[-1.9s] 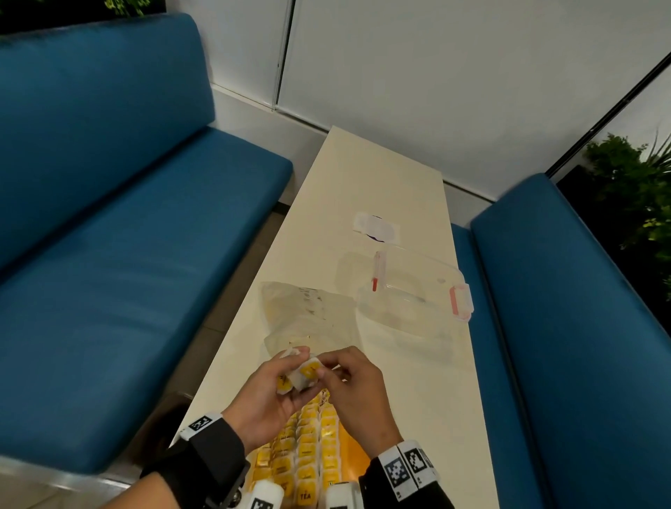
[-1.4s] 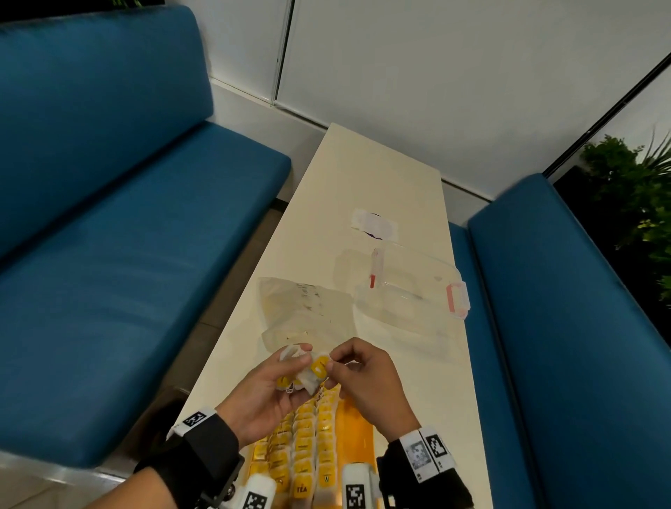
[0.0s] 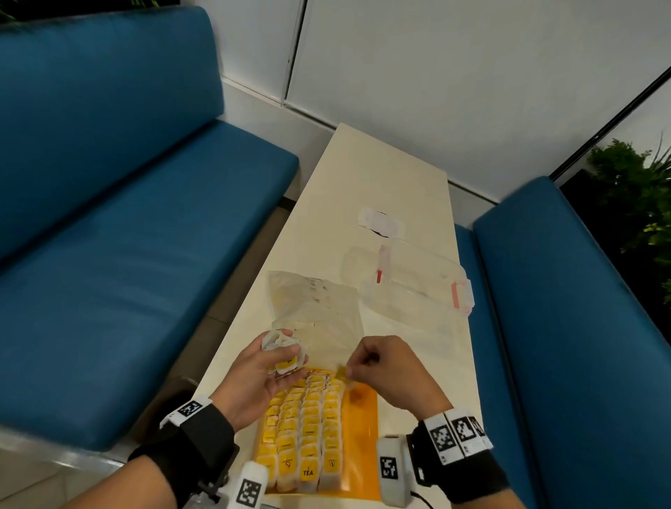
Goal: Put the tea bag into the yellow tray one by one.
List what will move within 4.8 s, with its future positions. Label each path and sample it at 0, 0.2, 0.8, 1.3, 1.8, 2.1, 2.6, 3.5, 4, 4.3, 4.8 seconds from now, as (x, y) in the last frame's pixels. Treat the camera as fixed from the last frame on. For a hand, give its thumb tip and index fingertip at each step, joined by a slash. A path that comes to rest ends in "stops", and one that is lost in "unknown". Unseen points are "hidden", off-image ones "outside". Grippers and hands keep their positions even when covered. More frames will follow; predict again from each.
bunch of tea bags: (282, 353) (287, 356) (313, 380) (317, 387) (289, 383) (289, 383) (290, 383) (291, 381) (297, 382) (295, 383) (305, 365)
yellow-tagged tea bag: (341, 373) (350, 367) (344, 375) (350, 378) (332, 460) (333, 468) (331, 470) stops
left hand: (299, 349)/(295, 333) (307, 356)/(303, 338) (331, 404)/(341, 375) (333, 409)/(344, 380) (311, 398)/(314, 375) (310, 395)/(313, 375) (311, 392)/(313, 374) (311, 380)/(312, 370) (309, 354)/(323, 361) (312, 353)/(324, 364) (324, 378)/(326, 367)
right hand: (352, 372)/(353, 372) (357, 363)/(359, 365) (348, 367)/(350, 366) (348, 384)/(351, 384) (340, 461)/(330, 450) (347, 470)/(335, 457) (323, 489)/(340, 427) (335, 444)/(346, 412) (309, 386)/(313, 351) (312, 387)/(314, 372) (325, 389)/(320, 374)

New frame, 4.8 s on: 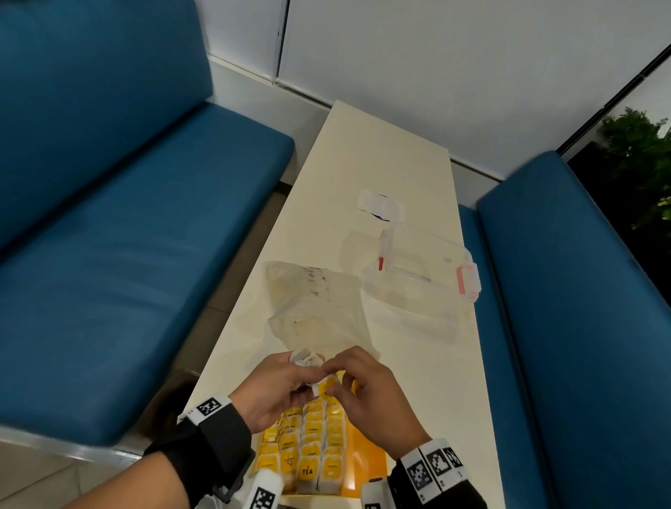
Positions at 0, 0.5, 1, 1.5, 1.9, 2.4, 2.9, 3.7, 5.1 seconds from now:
bunch of tea bags: (305, 361) (298, 361) (263, 355) (261, 365) (251, 376) (250, 377) (244, 359) (302, 384) (302, 361)
yellow tray of tea bags: (321, 432) (321, 432) (321, 432) (321, 428) (310, 443) (308, 445) (316, 447) stops
yellow-tagged tea bag: (331, 471) (331, 471) (331, 471) (331, 471) (320, 493) (318, 495) (320, 494) (320, 494) hidden
yellow-tagged tea bag: (325, 383) (323, 378) (358, 380) (360, 389) (352, 396) hidden hidden hidden (354, 398)
yellow-tagged tea bag: hidden hidden hidden hidden hidden hidden hidden (322, 383) (350, 373)
left hand: (325, 374)/(328, 362) (318, 369)/(317, 362) (293, 364)/(280, 360) (279, 377)/(276, 360) (273, 391)/(271, 373) (272, 391)/(270, 374) (274, 366)/(271, 359) (320, 355)/(325, 370) (325, 355)/(325, 360)
right hand: (327, 386)/(321, 372) (343, 379)/(338, 380) (378, 382)/(366, 382) (377, 383)/(370, 387) (361, 392)/(361, 392) (366, 392)/(369, 395) (361, 392)/(368, 392) (332, 386)/(325, 382) (366, 365)/(357, 362)

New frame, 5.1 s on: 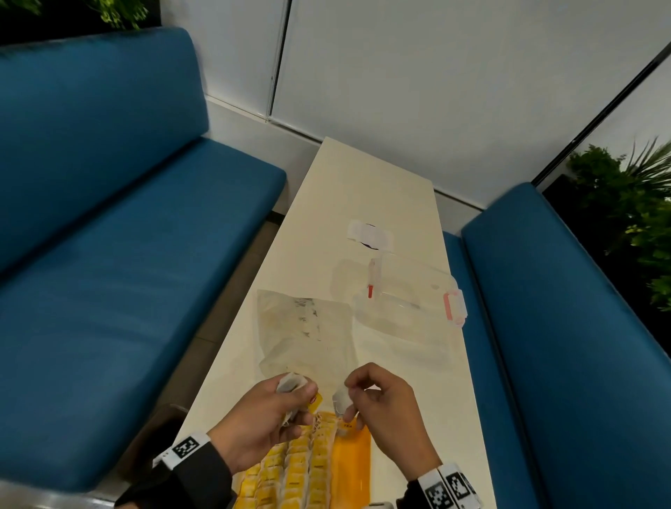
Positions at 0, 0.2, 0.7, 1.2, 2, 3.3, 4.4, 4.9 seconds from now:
bunch of tea bags: (295, 390) (296, 385) (286, 378) (307, 394) (282, 401) (283, 406) (282, 420) (295, 414)
yellow tray of tea bags: (309, 467) (309, 467) (309, 467) (309, 467) (304, 481) (304, 479) (308, 473) (308, 473)
yellow-tagged tea bag: (342, 401) (326, 398) (339, 392) (333, 399) (345, 464) (344, 461) (344, 441) hidden
left hand: (317, 384)/(317, 389) (318, 376)/(319, 382) (317, 374)/(312, 393) (340, 405)/(334, 402) (308, 409)/(307, 412) (308, 414)/(306, 415) (302, 380)/(307, 406) (299, 369)/(325, 398)
right hand: (358, 393)/(348, 390) (331, 397)/(332, 389) (346, 391)/(343, 372) (343, 402)/(339, 399) (359, 447)/(350, 449) (362, 431)/(360, 442) (353, 423)/(359, 423) (319, 400)/(319, 397)

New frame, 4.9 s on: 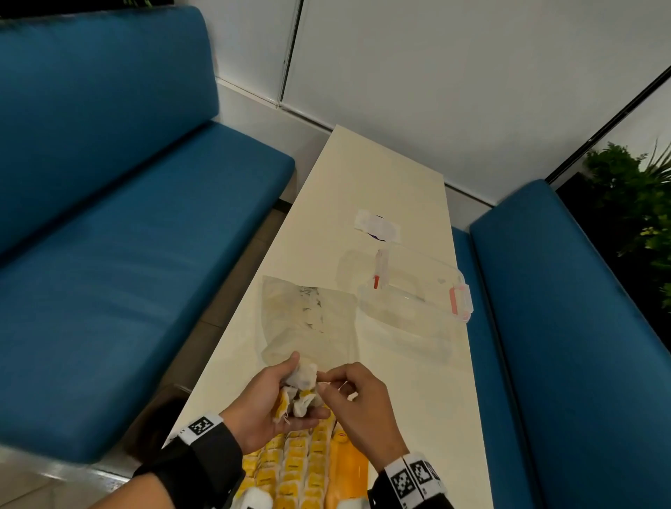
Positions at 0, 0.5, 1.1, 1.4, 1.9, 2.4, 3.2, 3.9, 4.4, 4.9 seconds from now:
bunch of tea bags: (297, 399) (301, 408) (297, 402) (297, 402) (311, 394) hidden hidden (312, 402) (316, 388) (319, 404)
yellow-tagged tea bag: (304, 375) (314, 379) (326, 379) (350, 385) (341, 400) (350, 467) (342, 435) stops
yellow-tagged tea bag: hidden hidden hidden hidden hidden hidden hidden hidden (326, 386) (343, 378)
left hand: (302, 355)/(327, 385) (312, 359)/(329, 391) (305, 363)/(318, 386) (312, 379)/(315, 388) (338, 403)/(332, 395) (318, 400)/(313, 382) (319, 400)/(318, 392) (312, 394)/(327, 383) (330, 406)/(338, 376) (337, 386)/(340, 382)
right hand: (321, 387)/(321, 383) (321, 381)/(325, 367) (341, 375)/(335, 373) (362, 376)/(353, 378) (353, 388)/(343, 386) (368, 445)/(352, 450) (357, 413)/(348, 413) (336, 382)/(331, 379) (324, 392)/(321, 384) (353, 382)/(344, 372)

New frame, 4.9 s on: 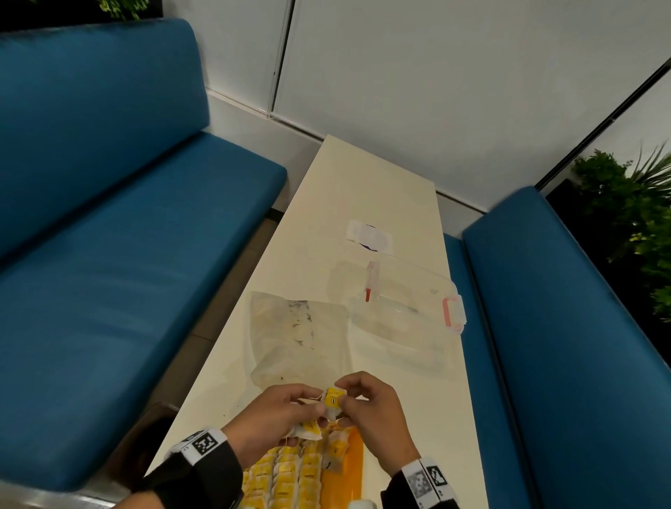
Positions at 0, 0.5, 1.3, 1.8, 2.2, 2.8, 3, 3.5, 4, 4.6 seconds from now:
bunch of tea bags: (308, 427) (291, 405) hidden hidden (284, 415) (286, 421) (284, 404) (262, 381) (249, 380) hidden
yellow tray of tea bags: (302, 473) (302, 473) (302, 473) (299, 486) stops
yellow-tagged tea bag: (333, 400) (341, 408) (333, 416) (340, 492) (334, 470) stops
yellow-tagged tea bag: hidden hidden hidden hidden hidden (293, 437) (300, 424) (302, 401) (322, 398) (342, 434)
left hand: (327, 408)/(330, 404) (314, 415)/(321, 396) (335, 422)/(331, 412) (311, 418)/(311, 423) (309, 419)/(310, 424) (307, 411)/(310, 415) (307, 394)/(315, 400) (283, 370)/(292, 364) (277, 382)/(280, 353) (320, 417)/(324, 405)
right hand: (344, 402)/(335, 393) (352, 404)/(352, 404) (348, 413)/(341, 412) (359, 470)/(344, 477) (352, 448)/(341, 450) (346, 438)/(341, 434) (327, 416)/(328, 423) (315, 393)/(318, 398) (331, 394)/(331, 398) (354, 428)/(349, 433)

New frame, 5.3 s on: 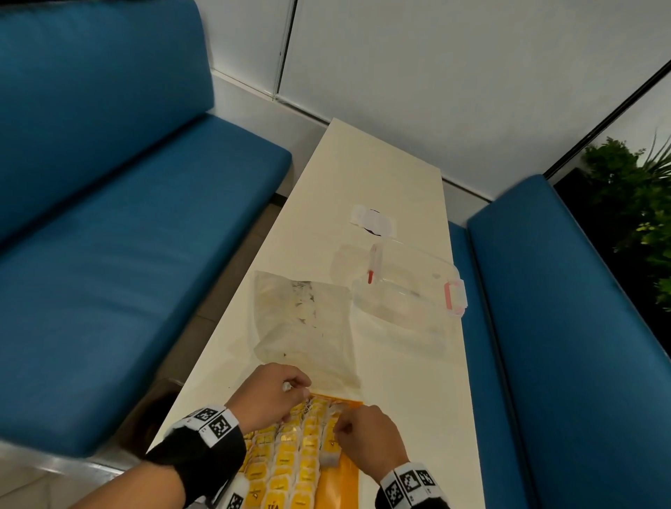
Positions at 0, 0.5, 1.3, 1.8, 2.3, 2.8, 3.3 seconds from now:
yellow-tagged tea bag: (287, 386) (288, 385) (299, 381) (313, 367) (333, 390) (328, 388) (336, 486)
left hand: (307, 388)/(312, 383) (308, 387)/(313, 384) (300, 333)/(322, 352) (304, 370)/(315, 354) (310, 373)/(318, 351) (335, 393)/(333, 394) (298, 394)/(305, 388)
right hand: (344, 429)/(337, 433) (345, 421)/(342, 423) (301, 398)/(297, 364) (324, 373)/(325, 363) (345, 379)/(336, 380) (334, 387)/(332, 386) (350, 465)/(337, 471)

